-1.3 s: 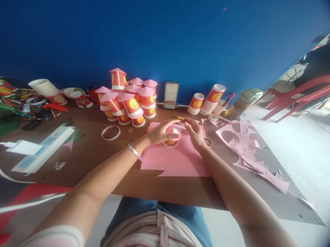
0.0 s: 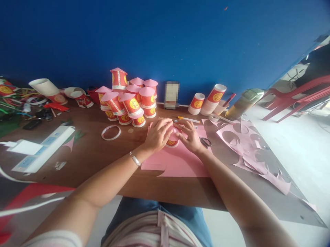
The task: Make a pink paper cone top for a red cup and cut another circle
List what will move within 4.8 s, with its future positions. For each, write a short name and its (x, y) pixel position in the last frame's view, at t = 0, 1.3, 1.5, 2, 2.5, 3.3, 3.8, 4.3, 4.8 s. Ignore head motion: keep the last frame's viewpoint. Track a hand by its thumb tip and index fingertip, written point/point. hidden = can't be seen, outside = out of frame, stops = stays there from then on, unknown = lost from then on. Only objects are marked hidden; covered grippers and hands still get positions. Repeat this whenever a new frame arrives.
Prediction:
left hand: (172, 129)/(174, 123) (165, 123)/(171, 119) (161, 122)/(169, 117) (177, 143)/(175, 132) (176, 144)/(171, 133) unknown
right hand: (175, 133)/(171, 125) (173, 136)/(170, 121) (176, 135)/(173, 119) (172, 137)/(170, 121) (164, 138)/(164, 122) (178, 133)/(178, 121) (173, 139)/(171, 124) (178, 132)/(175, 120) (182, 107)/(176, 98)

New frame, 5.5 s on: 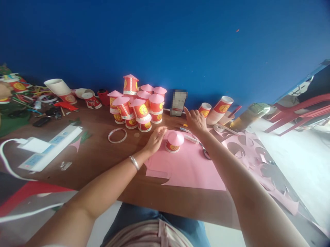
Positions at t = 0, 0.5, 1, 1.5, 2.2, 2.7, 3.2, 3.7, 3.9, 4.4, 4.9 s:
left hand: (165, 130)/(167, 129) (165, 130)/(167, 126) (175, 139)/(173, 124) (177, 141)/(174, 123) (170, 132)/(173, 125) (169, 131)/(173, 125) (169, 131)/(172, 125) (168, 130)/(168, 124) (172, 133)/(171, 125) (169, 133)/(171, 125) (174, 139)/(171, 124)
right hand: (189, 117)/(184, 108) (189, 133)/(186, 126) (180, 141)/(185, 124) (179, 140)/(186, 123) (171, 150)/(186, 126) (171, 149)/(186, 127) (172, 148)/(185, 128) (173, 147)/(186, 127) (172, 149)/(186, 128) (176, 145)/(186, 126) (175, 141)/(183, 124)

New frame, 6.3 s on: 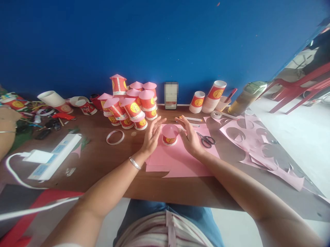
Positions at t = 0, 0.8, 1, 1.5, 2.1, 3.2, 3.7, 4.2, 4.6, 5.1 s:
pink paper cone: (170, 130) (171, 131) (171, 131) (171, 131) (171, 132) (167, 128) (165, 129) (162, 129) (145, 131) (126, 127)
red paper cup with yellow emblem: (170, 140) (169, 141) (168, 141) (169, 141) (171, 142) (167, 137) (164, 138) (162, 138) (146, 140) (129, 135)
left hand: (161, 127)/(162, 117) (165, 130)/(166, 120) (165, 130)/(167, 120) (164, 129)/(166, 120) (171, 139)/(168, 123) (172, 139)/(166, 127) (169, 139)/(164, 128) (166, 139)/(161, 128) (150, 141)/(145, 130) (133, 136)/(124, 129)
right hand: (178, 129)/(181, 114) (170, 138)/(172, 121) (170, 138)/(171, 121) (170, 138)/(172, 120) (182, 129)/(182, 115) (176, 136)/(172, 133) stops

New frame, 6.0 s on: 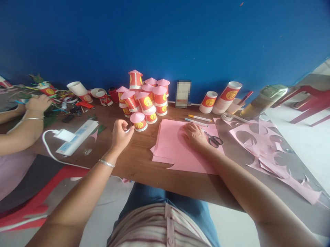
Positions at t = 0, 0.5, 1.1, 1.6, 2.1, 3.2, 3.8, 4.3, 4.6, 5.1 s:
thin tape ring: (123, 126) (124, 131) (171, 136) (169, 138) (167, 137) (168, 139) stops
white and orange craft knife: (200, 118) (200, 118) (200, 118) (200, 118) (200, 118) (200, 118) (200, 118) (200, 118) (199, 115) (184, 125)
small orange cap: (191, 116) (191, 116) (191, 116) (191, 116) (191, 116) (191, 116) (191, 116) (191, 116) (192, 114) (175, 124)
left hand: (134, 127)/(127, 126) (126, 136)/(124, 139) (167, 139)/(164, 143) (163, 140)/(164, 140) (160, 131)/(162, 131) (167, 143)/(170, 130) (166, 147)/(170, 131) (166, 136)/(166, 126) (163, 128)/(163, 122) (173, 129)/(176, 122)
right hand: (184, 134)/(180, 130) (183, 133)/(179, 130) (185, 133)/(182, 127) (186, 132)/(182, 128) (171, 154)/(171, 148) (178, 162)/(183, 167) (203, 126)/(201, 126) (205, 119)/(203, 119) (204, 118)/(204, 117) (189, 127)/(190, 130)

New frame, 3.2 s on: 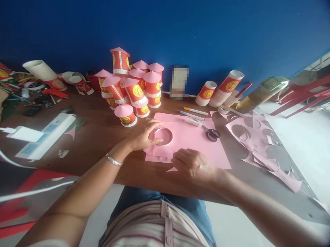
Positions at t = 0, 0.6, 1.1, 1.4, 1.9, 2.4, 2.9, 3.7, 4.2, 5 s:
white and orange craft knife: (196, 110) (196, 110) (196, 110) (195, 108) (181, 120) (194, 115) (194, 115) (191, 118) stops
small orange cap: (187, 108) (187, 108) (187, 108) (188, 106) (171, 119) (172, 118) (180, 120) stops
left hand: (161, 139)/(164, 125) (160, 144)/(164, 126) (159, 132)/(160, 121) (156, 123)/(157, 116) (168, 124)/(172, 116) (171, 121)/(170, 121) (175, 119)/(175, 122) (164, 133)/(164, 126) (164, 143)/(163, 128) (163, 144)/(163, 131)
right hand: (175, 162)/(179, 166) (200, 120)/(197, 120) (201, 113)/(199, 112) (200, 111)/(200, 110) (186, 122)/(186, 125) (201, 112)/(197, 113) (203, 111)/(196, 112) (197, 115)/(193, 117) (196, 115)/(192, 118) (194, 116)/(191, 118)

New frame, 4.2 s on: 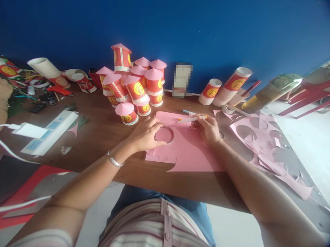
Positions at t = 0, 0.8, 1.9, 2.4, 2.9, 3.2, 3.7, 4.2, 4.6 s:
white and orange craft knife: (192, 119) (192, 120) (175, 120) (174, 120) (183, 128) (186, 140) (176, 157) (186, 141) (185, 131)
right hand: (198, 115)/(194, 117) (197, 116)/(193, 118) (176, 114)/(178, 119) (174, 115)/(176, 119) (184, 125)/(185, 128) (186, 141)/(185, 140) (177, 159)/(174, 159) (189, 151)/(180, 146) (187, 135)/(181, 134)

